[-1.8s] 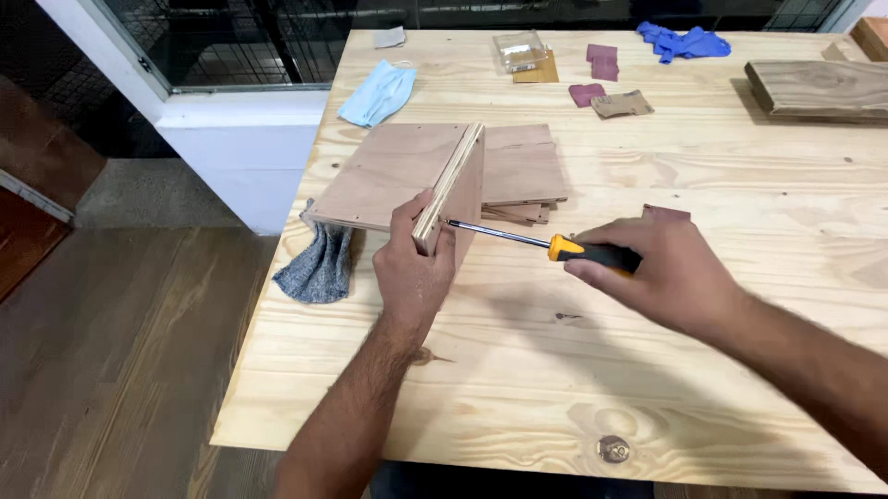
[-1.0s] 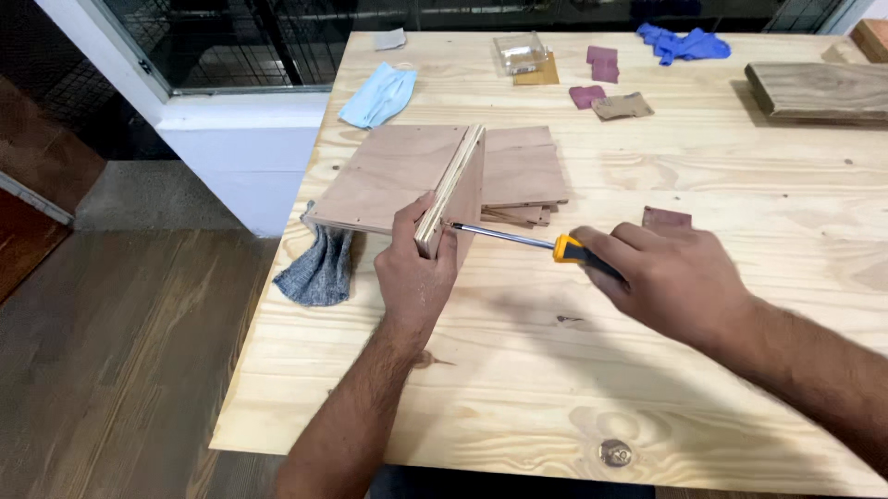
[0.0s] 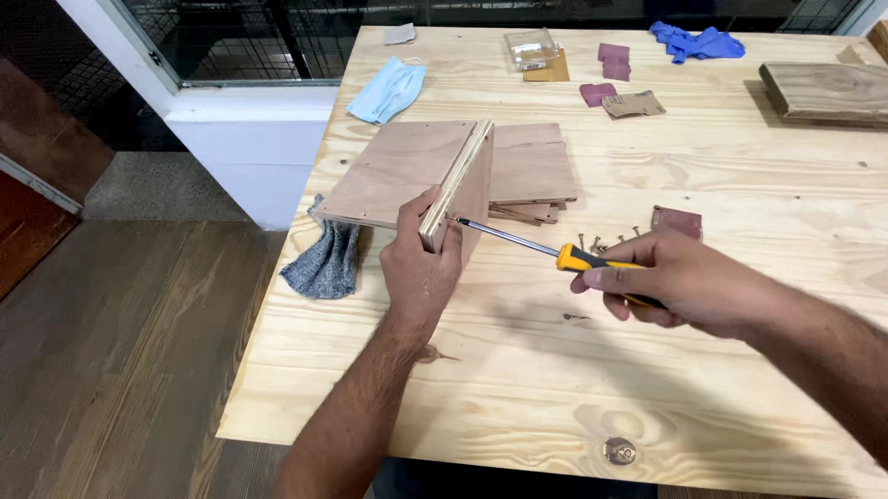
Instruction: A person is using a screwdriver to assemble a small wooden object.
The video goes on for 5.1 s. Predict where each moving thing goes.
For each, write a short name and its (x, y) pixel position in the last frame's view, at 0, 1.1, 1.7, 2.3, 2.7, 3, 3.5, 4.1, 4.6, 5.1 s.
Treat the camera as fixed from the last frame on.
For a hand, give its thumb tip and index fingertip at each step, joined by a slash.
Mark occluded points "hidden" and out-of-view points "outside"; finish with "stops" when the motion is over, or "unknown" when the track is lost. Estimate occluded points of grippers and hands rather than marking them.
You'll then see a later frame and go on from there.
yellow and black screwdriver: (568, 258) (570, 253) (562, 280) (614, 216) (550, 149) (545, 140) (544, 142) (544, 137) stops
L-shaped plywood panel assembly: (431, 177) (430, 179) (440, 180) (442, 183) (451, 188) (445, 183) (439, 180) (442, 181) (438, 175) (435, 174)
left hand: (449, 227)/(433, 195) (449, 231)/(433, 197) (455, 231)/(439, 199) (459, 228)/(437, 204) (465, 236)/(443, 213) (461, 238)/(439, 213) (463, 234)/(433, 216) (468, 240)/(444, 219) (467, 245)/(433, 213) (472, 241)/(444, 215)
right hand: (584, 279)/(584, 299) (579, 265)/(591, 241) (585, 305)/(561, 287) (577, 248)/(578, 233) (522, 149)/(508, 126) (513, 149)/(495, 126) (512, 145)/(494, 133) (507, 143)/(494, 135) (494, 140)/(499, 149) (494, 141)/(497, 147)

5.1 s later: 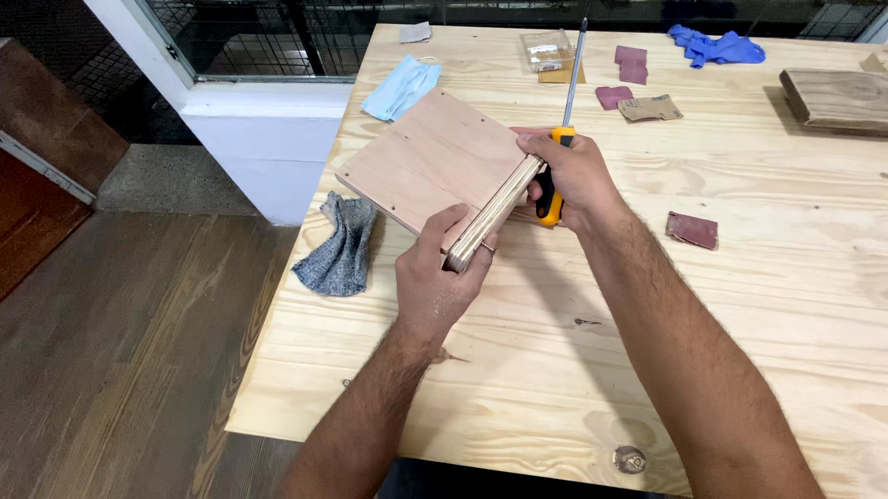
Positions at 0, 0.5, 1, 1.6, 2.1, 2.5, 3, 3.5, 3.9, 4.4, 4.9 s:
yellow and black screwdriver: (563, 133) (575, 145) (579, 165) (566, 156) (589, 240) (593, 291) (600, 285) (612, 287) (599, 287) (600, 296) (607, 301)
L-shaped plywood panel assembly: (455, 172) (460, 172) (461, 171) (448, 170) (437, 166) (440, 169) (452, 181) (460, 181) (449, 181) (457, 181) (462, 185)
left hand: (491, 240)/(463, 213) (498, 244)/(476, 216) (495, 241)/(474, 215) (482, 231)/(458, 207) (466, 220)/(442, 196) (465, 218)/(444, 198) (481, 222)/(458, 204) (490, 234)/(471, 212) (482, 228)/(462, 209) (483, 235)/(465, 211) (490, 238)/(470, 214)
right hand: (515, 140)/(519, 146) (536, 138)/(521, 133) (553, 143)/(536, 133) (537, 139)/(523, 130) (586, 274)/(580, 224) (605, 314)/(591, 262) (619, 302)/(596, 255) (629, 313)/(604, 260) (629, 331)/(598, 277) (629, 308)/(606, 299) (636, 326)/(622, 299)

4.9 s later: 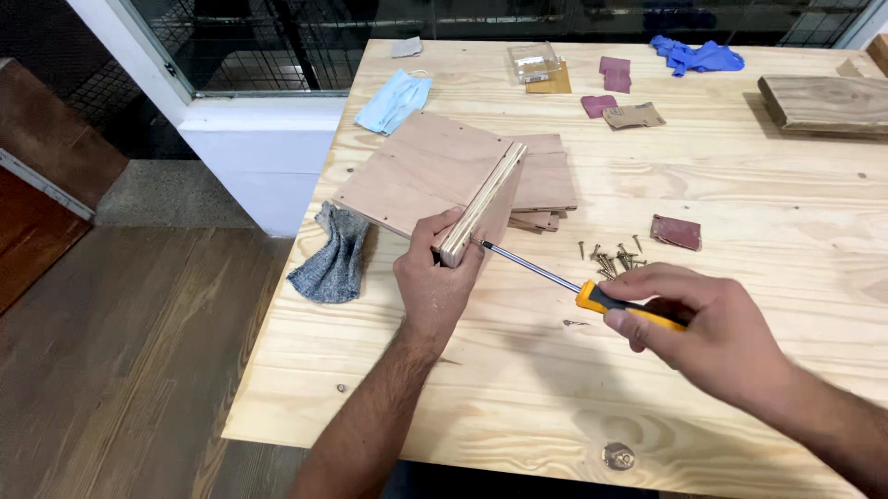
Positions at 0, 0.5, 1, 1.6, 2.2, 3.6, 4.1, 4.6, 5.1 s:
yellow and black screwdriver: (587, 294) (590, 286) (595, 286) (590, 292) (582, 287) (582, 295) (577, 292) (578, 288) (571, 275)
right hand: (614, 316)/(602, 292) (615, 312)/(600, 281) (614, 308)/(612, 283) (607, 304)/(606, 320) (607, 305)/(589, 282) (601, 314)/(588, 296) (601, 303)/(580, 303) (602, 304)/(577, 292) (596, 287)/(605, 305)

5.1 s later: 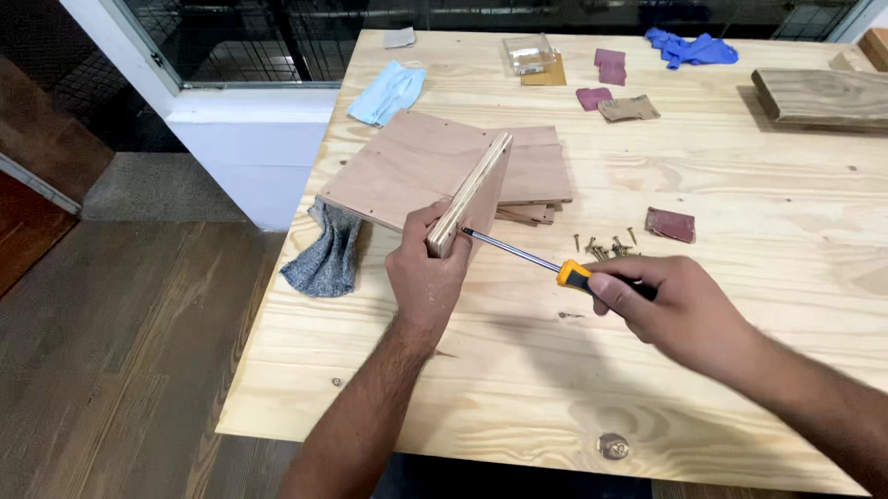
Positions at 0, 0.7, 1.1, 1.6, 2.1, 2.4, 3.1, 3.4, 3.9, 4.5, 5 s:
yellow and black screwdriver: (568, 273) (562, 277) (560, 276) (564, 275) (562, 275) (570, 279) (576, 275) (613, 168) (531, 119) (557, 130) (576, 271)
L-shaped plywood panel assembly: (436, 179) (435, 177) (430, 184) (431, 182) (433, 180) (436, 183) (436, 184) (437, 181) (441, 179) (430, 176) (459, 191)
left hand: (457, 241)/(444, 209) (458, 236)/(442, 209) (453, 235)/(439, 207) (454, 240)/(442, 211) (452, 235)/(439, 207) (461, 241)/(448, 213) (462, 237)/(446, 213) (471, 233)/(450, 216) (471, 237)/(446, 217) (460, 227)/(422, 202) (474, 224)/(449, 202)
right hand: (592, 285)/(601, 303) (583, 301)/(575, 276) (575, 294)/(581, 261) (583, 299)/(572, 271) (581, 295)/(567, 278) (584, 297)/(585, 260) (595, 296)/(596, 261) (576, 192)/(578, 182) (501, 139)/(498, 147) (530, 147)/(536, 133) (602, 295)/(582, 251)

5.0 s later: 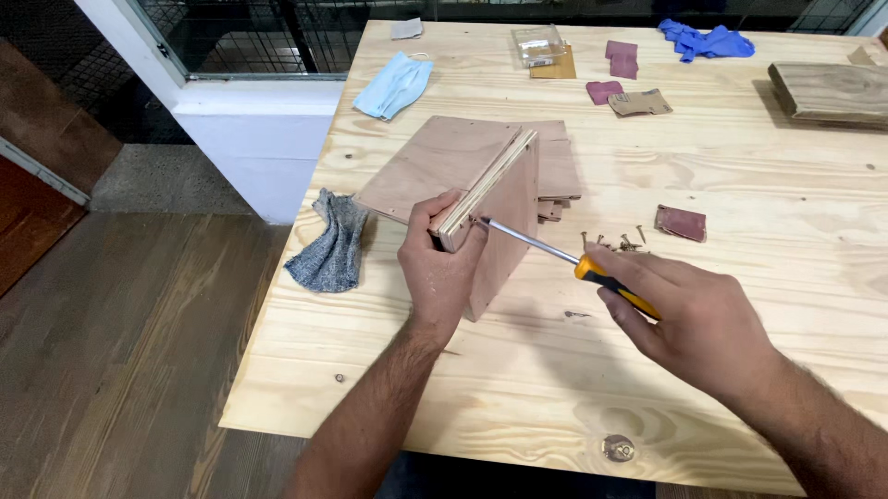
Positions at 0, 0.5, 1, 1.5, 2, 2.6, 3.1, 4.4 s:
yellow and black screwdriver: (586, 268) (583, 268) (581, 265) (583, 264) (581, 258) (575, 246) (571, 256) (575, 265)
L-shaped plywood panel assembly: (466, 184) (465, 187) (464, 187) (461, 187) (458, 188) (447, 183) stops
right hand: (612, 293)/(593, 248) (614, 281)/(586, 259) (621, 275)/(588, 259) (619, 284)/(589, 259) (605, 278)/(590, 244) (598, 272)/(590, 240) (592, 278)/(588, 253) (588, 269)/(615, 315)

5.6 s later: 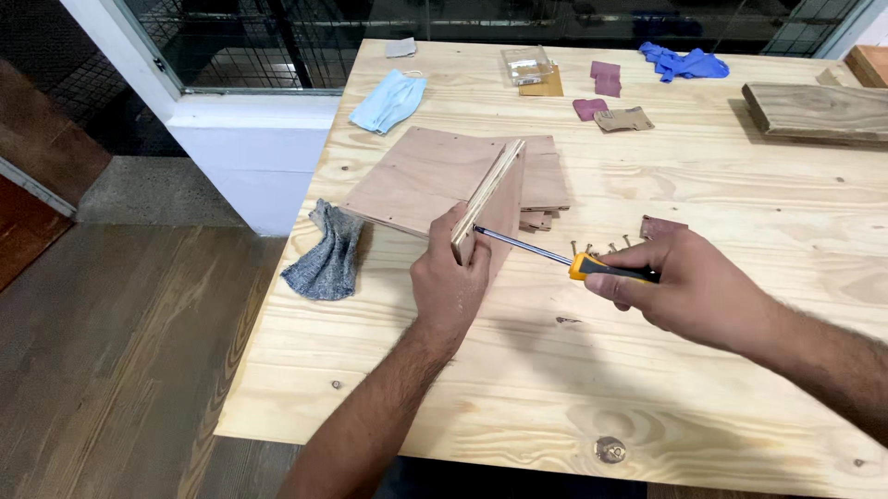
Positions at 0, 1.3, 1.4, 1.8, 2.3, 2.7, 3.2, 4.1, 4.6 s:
yellow and black screwdriver: (580, 266) (568, 254) (569, 260) (570, 267) (583, 268) (585, 268) (603, 169) (595, 172) (592, 177)
L-shaped plywood panel assembly: (457, 191) (449, 193) (450, 194) (452, 196) (460, 194) (459, 193) (482, 183) (475, 179) (473, 175)
left hand: (475, 241)/(460, 211) (471, 240)/(449, 206) (472, 240)/(451, 207) (473, 241)/(455, 209) (479, 244)/(463, 209) (480, 242)/(462, 208) (502, 260)/(474, 203) (501, 253)/(460, 213) (496, 249)/(465, 228)
right hand: (593, 281)/(579, 283) (583, 272)/(586, 271) (580, 268)/(578, 283) (582, 283)/(593, 255) (590, 279)/(624, 314) (601, 280)/(600, 303) (588, 172)/(573, 183) (557, 178)/(556, 185) (562, 177)/(556, 185)

